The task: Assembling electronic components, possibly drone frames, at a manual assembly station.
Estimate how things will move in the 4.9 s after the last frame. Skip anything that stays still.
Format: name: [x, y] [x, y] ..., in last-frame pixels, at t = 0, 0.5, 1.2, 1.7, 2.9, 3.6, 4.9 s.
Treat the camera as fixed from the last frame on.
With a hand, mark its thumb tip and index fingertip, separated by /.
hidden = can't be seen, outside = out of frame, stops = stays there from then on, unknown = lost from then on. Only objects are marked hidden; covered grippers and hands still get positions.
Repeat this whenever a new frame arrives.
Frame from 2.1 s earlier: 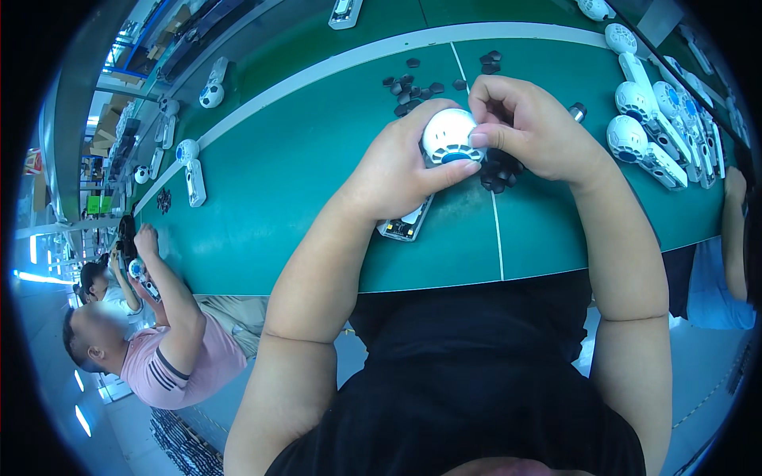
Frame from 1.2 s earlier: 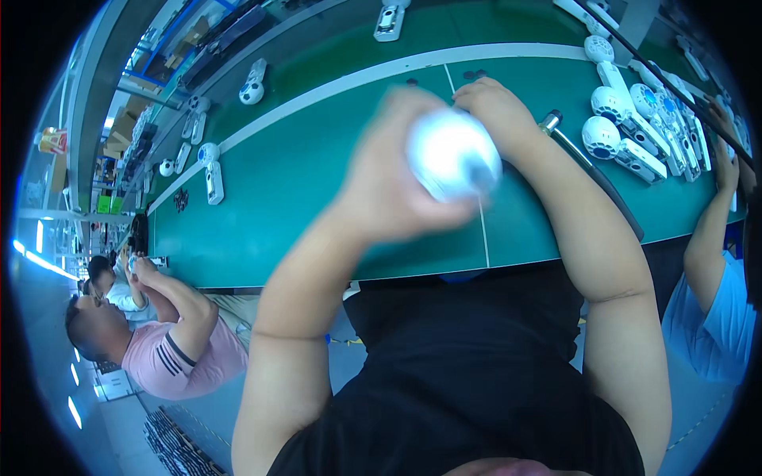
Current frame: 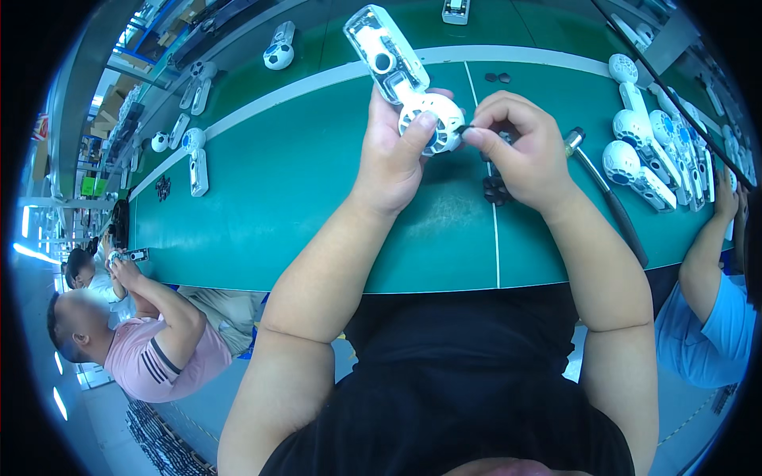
white soccer-ball handheld fan: [408, 88] [414, 95] [409, 94] [381, 82] [443, 96] [475, 118] [420, 87]
small black pentagon piece: hidden hidden hidden hidden [472, 137] [468, 159] hidden
left hand: [432, 112]/[416, 72] [454, 131]/[417, 79] [437, 110]/[408, 70] [412, 93]/[385, 63] [472, 147]/[455, 98] [476, 172]/[469, 121] [453, 116]/[434, 90]
right hand: [468, 142]/[476, 136] [452, 145]/[454, 124] [447, 147]/[427, 102] [467, 147]/[460, 124] [474, 138]/[490, 127] [466, 154]/[462, 122] [488, 150]/[490, 141]

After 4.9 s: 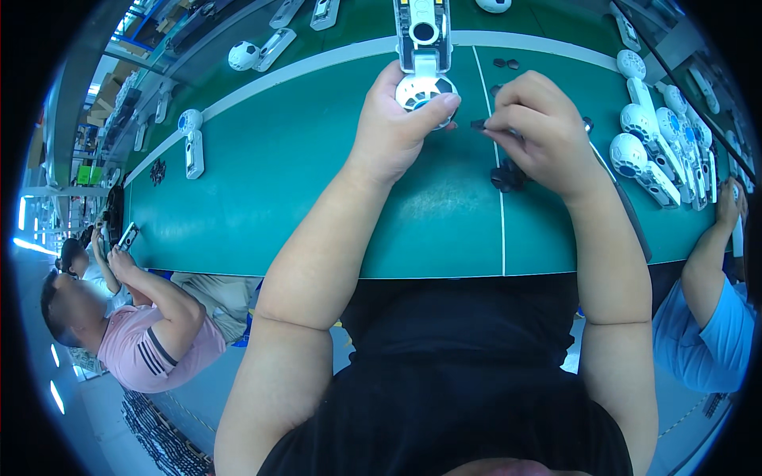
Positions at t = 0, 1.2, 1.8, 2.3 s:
white soccer-ball handheld fan: [425, 65] [479, 123] [497, 103] [440, 79]
left hand: [459, 96]/[439, 70] [490, 159]/[479, 120] [493, 169]/[489, 116] [413, 88]/[429, 85]
right hand: [494, 132]/[497, 123] [492, 130]/[491, 114] [464, 149]/[455, 101] [430, 119]/[437, 99]

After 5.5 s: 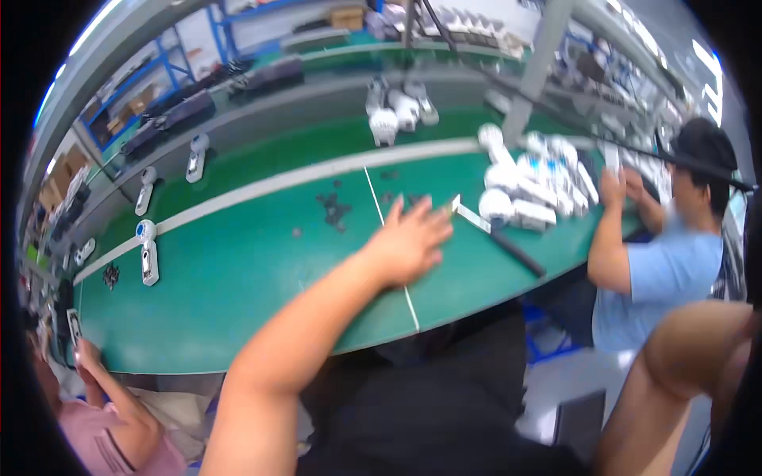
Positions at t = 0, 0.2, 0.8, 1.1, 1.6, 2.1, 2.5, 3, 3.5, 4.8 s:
white soccer-ball handheld fan: [514, 211] [514, 211] [500, 214] [481, 193] [263, 238] [235, 232] [185, 226] [184, 238] [172, 239] [189, 273]
pile of small black pentagon pieces: [411, 208] [388, 197] [376, 206] [366, 208] [342, 218] [286, 231] [253, 233] [262, 223] [256, 214] [256, 214]
left hand: [426, 263]/[439, 233] [403, 225]/[410, 206] [369, 236]/[373, 207] [345, 243]/[340, 207] [266, 223]/[274, 219] [230, 216]/[242, 207] [168, 211]/[187, 194] [156, 213]/[189, 207] [142, 214]/[175, 204] [170, 240]/[209, 228]

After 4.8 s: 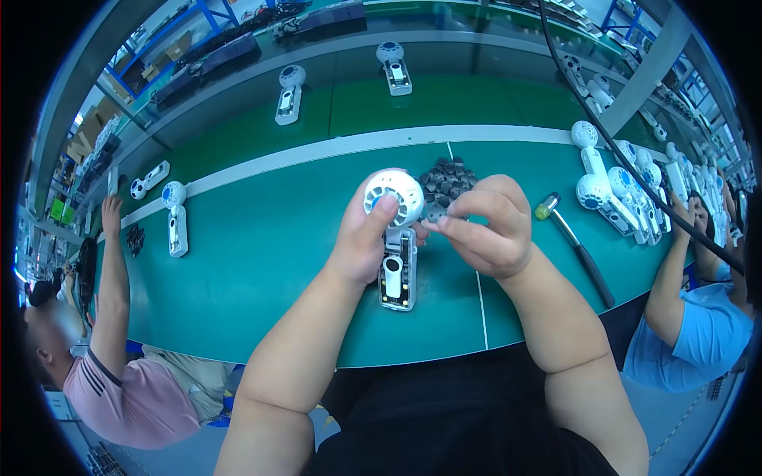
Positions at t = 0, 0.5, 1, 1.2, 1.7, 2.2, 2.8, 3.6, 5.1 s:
white soccer-ball handheld fan: [396, 232] [415, 220] [418, 229] [405, 228] [391, 210] [407, 237] [407, 242] [395, 227] [341, 142]
small black pentagon piece: [433, 218] [435, 192] [439, 203] hidden hidden hidden hidden hidden hidden
small black pentagon piece: hidden hidden hidden hidden hidden [436, 202] [434, 214] [392, 220] hidden
left hand: [390, 191]/[406, 182] [424, 194]/[417, 171] [435, 209]/[422, 176] [421, 197]/[412, 173] [408, 174]/[392, 160] [443, 228]/[431, 191] [447, 234]/[429, 197] [356, 207]/[389, 196] [339, 152]/[366, 146]
right hand: [439, 229]/[451, 223] [435, 196]/[434, 193] [437, 197]/[412, 168] [428, 193]/[409, 169] [429, 209]/[429, 201] [438, 198]/[443, 199] [433, 206]/[424, 191] [425, 240]/[415, 202] [410, 220]/[411, 212]

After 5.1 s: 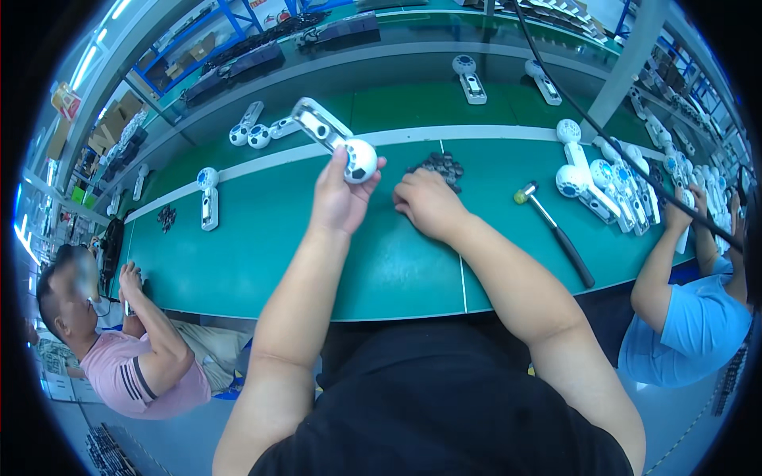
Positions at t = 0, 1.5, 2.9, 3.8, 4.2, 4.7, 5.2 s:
white soccer-ball handheld fan: [338, 140] [373, 145] [361, 143] [392, 162] [407, 201] [391, 158] [377, 143]
left hand: [335, 148]/[360, 143] [395, 192]/[379, 160] [391, 176]/[390, 160] [410, 209]/[410, 180] [414, 238]/[414, 196] [400, 201]/[398, 179] [394, 182]/[388, 164]
right hand: [399, 207]/[400, 200] [404, 195]/[402, 178] [421, 189]/[420, 182] [408, 197]/[406, 183] [399, 225]/[384, 195] [417, 196]/[415, 178] [437, 177]/[440, 169]

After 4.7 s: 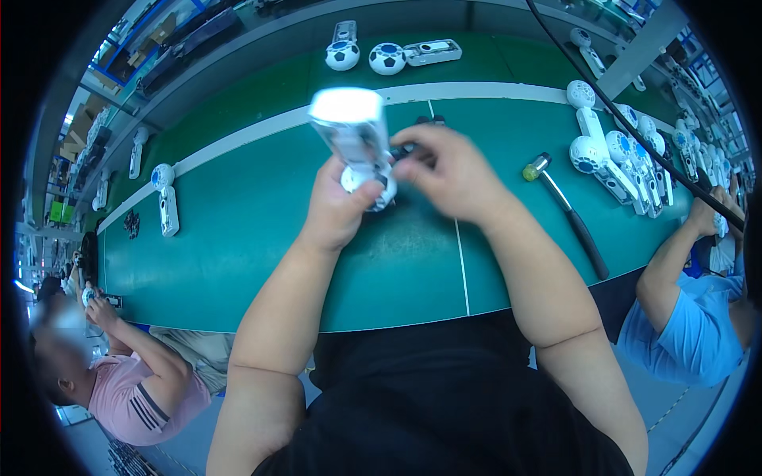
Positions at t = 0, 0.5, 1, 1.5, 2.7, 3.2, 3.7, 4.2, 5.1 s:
white soccer-ball handheld fan: [360, 152] [340, 130] [389, 143] [396, 165] [408, 171] [369, 127] [431, 34] stops
white soccer-ball handheld fan: [600, 167] [600, 167] [600, 167] [600, 167] [600, 167] [600, 167] [600, 167] [605, 166] [314, 147]
small black pentagon piece: hidden [427, 140] [395, 171] hidden hidden hidden hidden hidden hidden
left hand: [381, 188]/[377, 155] [372, 162]/[363, 136] [398, 183]/[380, 151] [407, 203]/[393, 165] [399, 225]/[389, 182] [309, 135]/[351, 131] [472, 63]/[472, 29] [591, 177]/[588, 143] [309, 152]/[337, 141]
right hand: [402, 177]/[399, 153] [428, 150]/[431, 139] [407, 179]/[405, 170] [399, 186]/[402, 180] [375, 216]/[369, 156] [411, 151]/[425, 132] [410, 153]/[408, 147] [402, 155]/[406, 143] [410, 154]/[411, 149]

